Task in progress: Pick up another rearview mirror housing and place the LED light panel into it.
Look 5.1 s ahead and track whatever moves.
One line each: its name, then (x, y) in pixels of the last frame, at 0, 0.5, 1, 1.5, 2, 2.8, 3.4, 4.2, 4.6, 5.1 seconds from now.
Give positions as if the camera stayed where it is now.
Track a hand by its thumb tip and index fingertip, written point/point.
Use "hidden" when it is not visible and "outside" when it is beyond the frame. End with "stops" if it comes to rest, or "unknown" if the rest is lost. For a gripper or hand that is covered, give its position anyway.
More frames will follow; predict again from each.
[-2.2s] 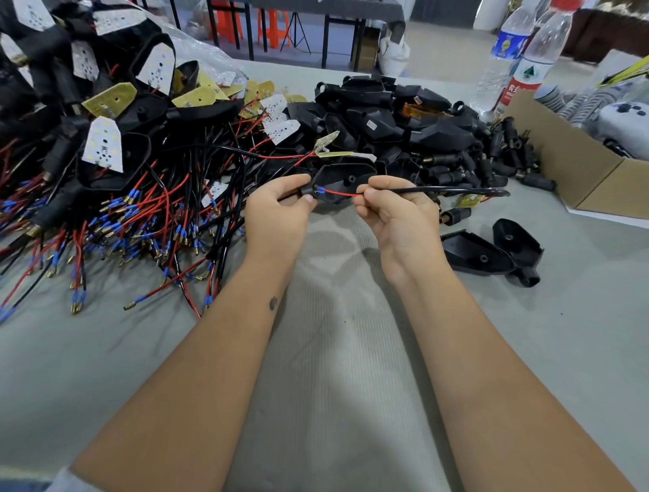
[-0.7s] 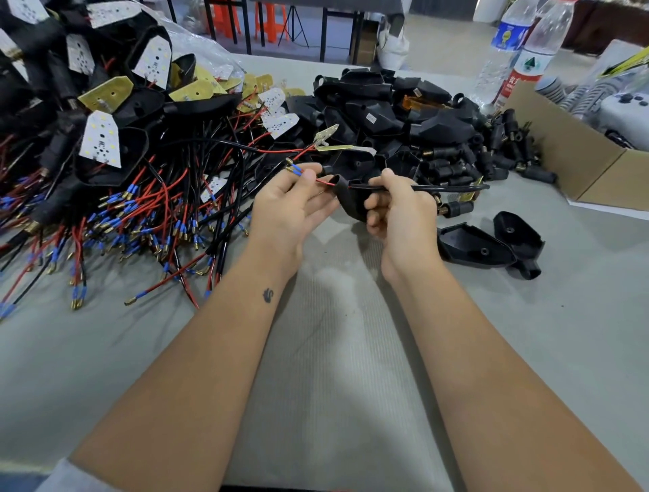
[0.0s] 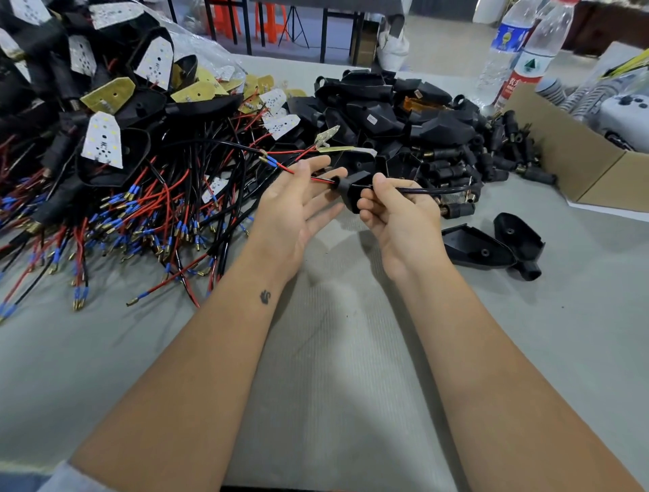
black mirror housing: (356, 190) (345, 189) (346, 178) (352, 185) (339, 162) (315, 164) (321, 176) (342, 194) (342, 199) (321, 223)
LED panel with red and black wires: (467, 193) (438, 191) (461, 217) (453, 207) (419, 192) (390, 186) (364, 179) (348, 191) (333, 194) (317, 218)
left hand: (304, 162)/(328, 160) (292, 165)/(309, 161) (301, 159)/(317, 155) (317, 168)/(336, 164) (278, 156)/(301, 147) (254, 162)/(277, 151) (271, 157)/(295, 154) (323, 179)/(337, 169) (309, 175)/(328, 157) (279, 163)/(302, 163)
right hand: (374, 177)/(373, 183) (389, 168)/(376, 176) (367, 179)/(364, 165) (369, 172)/(351, 159) (327, 186)/(337, 175) (412, 174)/(378, 181) (367, 193)/(377, 176) (357, 190)/(356, 183) (336, 197)/(340, 193) (315, 221)/(335, 219)

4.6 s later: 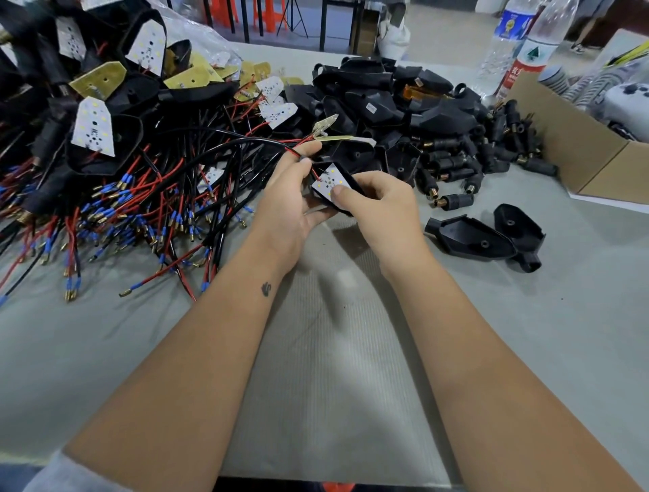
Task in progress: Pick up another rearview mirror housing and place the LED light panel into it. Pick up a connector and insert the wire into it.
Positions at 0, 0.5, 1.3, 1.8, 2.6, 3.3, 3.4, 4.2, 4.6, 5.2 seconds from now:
black mirror housing: (340, 190) (318, 214) (322, 277) (323, 283) (318, 291) (316, 361) (316, 362) (316, 375) (317, 384) (299, 428)
LED panel with red and black wires: (331, 184) (314, 209) (323, 269) (324, 277) (321, 291) (345, 359) (348, 362) (351, 387) (351, 402) (327, 443)
black cylindrical connector: (427, 184) (427, 184) (427, 184) (427, 184) (427, 184) (427, 184) (423, 184) (394, 185) (378, 186) (390, 181)
black mirror housing: (474, 238) (474, 238) (474, 238) (474, 238) (474, 238) (474, 238) (491, 245) (522, 262) stops
left hand: (306, 165)/(325, 145) (275, 152)/(299, 151) (357, 195)/(368, 208) (370, 208)/(372, 226) (333, 181)/(351, 191) (283, 168)/(294, 159) (280, 156)/(291, 152) (301, 176)/(317, 170) (320, 169)/(334, 174) (355, 184)/(357, 204)
right hand: (333, 188)/(338, 183) (312, 212)/(333, 209) (368, 153)/(336, 178) (363, 158)/(355, 161) (378, 159)/(372, 162) (357, 189)/(351, 204) (379, 192)/(377, 196) (399, 212)/(381, 195) (372, 192)/(364, 178) (362, 169)/(364, 183)

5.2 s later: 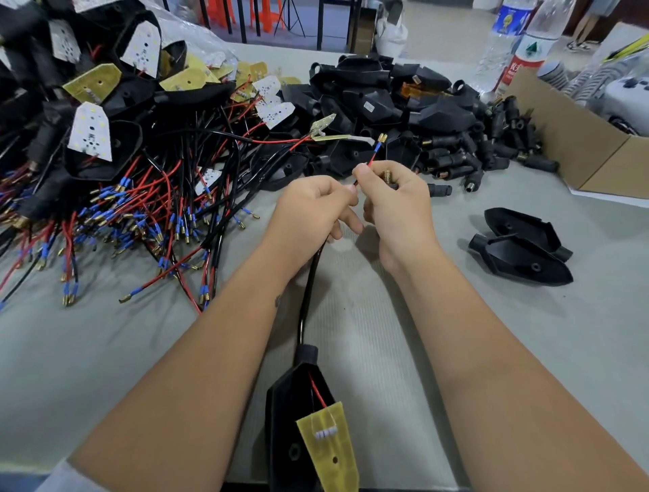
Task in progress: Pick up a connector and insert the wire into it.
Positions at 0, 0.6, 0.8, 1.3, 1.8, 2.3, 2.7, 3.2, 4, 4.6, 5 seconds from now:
black cylindrical connector: (388, 180) (384, 181) (381, 184) (375, 194) (368, 203) (376, 174) (382, 173) (383, 177) (350, 179) (338, 189) (351, 188)
left hand: (352, 184)/(355, 204) (339, 181)/(345, 193) (328, 176)/(334, 188) (322, 173)/(317, 183) (329, 170)/(323, 190) (331, 182)/(340, 182) (337, 192)/(349, 188) (342, 192)/(354, 190) (325, 189)/(333, 186) (310, 174)/(324, 181) (301, 164)/(318, 157)
right hand: (360, 168)/(362, 183) (354, 171)/(353, 180) (350, 170)/(351, 180) (333, 183)/(341, 198) (356, 186)/(342, 172) (367, 167)/(370, 166) (381, 160)/(384, 164) (387, 158)/(386, 171) (346, 171)/(345, 170) (362, 161)/(330, 170) (376, 163)/(347, 176)

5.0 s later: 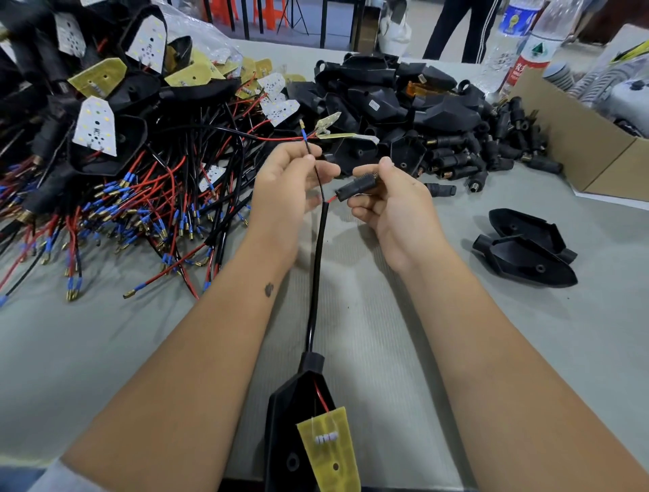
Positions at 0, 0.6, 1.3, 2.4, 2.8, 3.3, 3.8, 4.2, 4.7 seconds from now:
black mirror housing: (295, 433) (288, 430) (285, 433) (284, 435) (282, 437) (287, 435) stops
LED panel with red and black wires: (330, 449) (296, 427) (319, 439) stops
black cylindrical connector: (357, 187) (382, 177) (372, 180) (368, 178) stops
left hand: (306, 162)/(324, 155) (332, 181)/(343, 182) (334, 188)/(348, 189) (336, 184)/(346, 191) (338, 182)/(348, 184) (338, 177)/(348, 178) (339, 179)/(344, 187) (331, 173)/(339, 189) (325, 176)/(334, 185)
right hand: (382, 162)/(352, 174) (408, 165)/(380, 166) (399, 160)/(370, 168) (394, 159)/(366, 167) stops

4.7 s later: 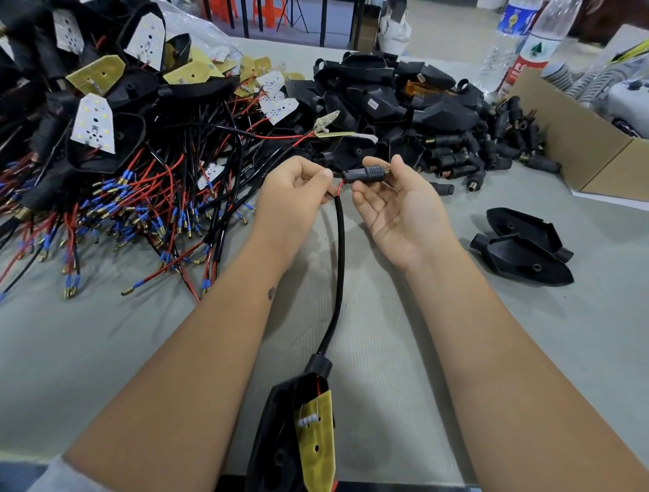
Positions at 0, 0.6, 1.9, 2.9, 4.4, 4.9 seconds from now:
black mirror housing: (286, 434) (285, 437) (290, 433) (294, 432) (296, 425) (301, 404)
LED panel with red and black wires: (315, 440) (318, 441) (325, 425) (326, 423) (329, 414) (331, 382)
black cylindrical connector: (365, 174) (359, 176) (360, 176) (358, 176) (377, 179) (377, 181)
left hand: (323, 174)/(332, 183) (333, 185)/(340, 176) (342, 189)/(346, 184) (337, 182)/(340, 175) (359, 199)/(362, 200) (354, 196)/(355, 200)
right hand: (389, 157)/(363, 162) (360, 171)/(361, 163) (360, 167)/(366, 173) (359, 164)/(362, 171) (376, 155)/(371, 166) (376, 159)/(376, 171)

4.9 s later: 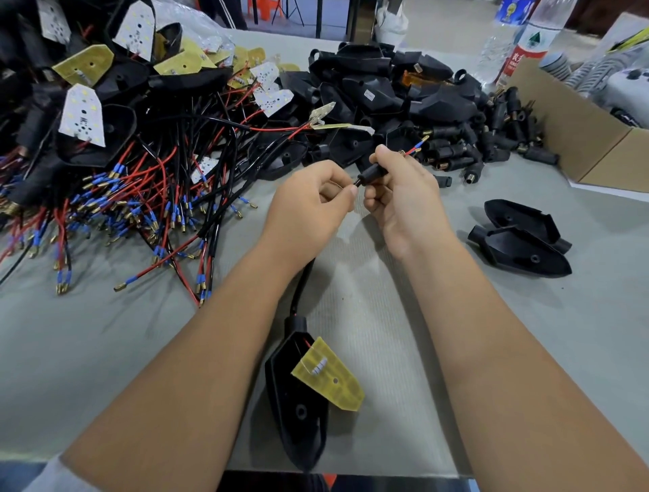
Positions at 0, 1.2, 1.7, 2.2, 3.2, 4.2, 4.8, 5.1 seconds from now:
black mirror housing: (298, 398) (295, 397) (297, 403) (295, 369) (299, 319) (298, 319) (312, 296) (313, 293)
LED panel with red and black wires: (329, 375) (326, 379) (322, 386) (325, 354) (322, 305) (316, 333) (327, 285) (329, 281)
black cylindrical connector: (373, 172) (360, 173) (354, 191) (359, 180) (368, 176) (358, 183) (356, 189) (357, 199)
left hand: (350, 188)/(351, 192) (353, 185)/(351, 184) (339, 197)/(366, 184) (358, 184)/(354, 163) (348, 187)/(352, 204) (368, 186)/(370, 194) (367, 191)/(369, 205) (364, 192)/(361, 220)
right hand: (373, 150)/(372, 162) (378, 148)/(356, 152) (397, 145)/(380, 153) (362, 159)/(358, 154) (372, 155)/(373, 157) (368, 152)/(360, 160) (371, 149)/(357, 161) (386, 142)/(369, 156)

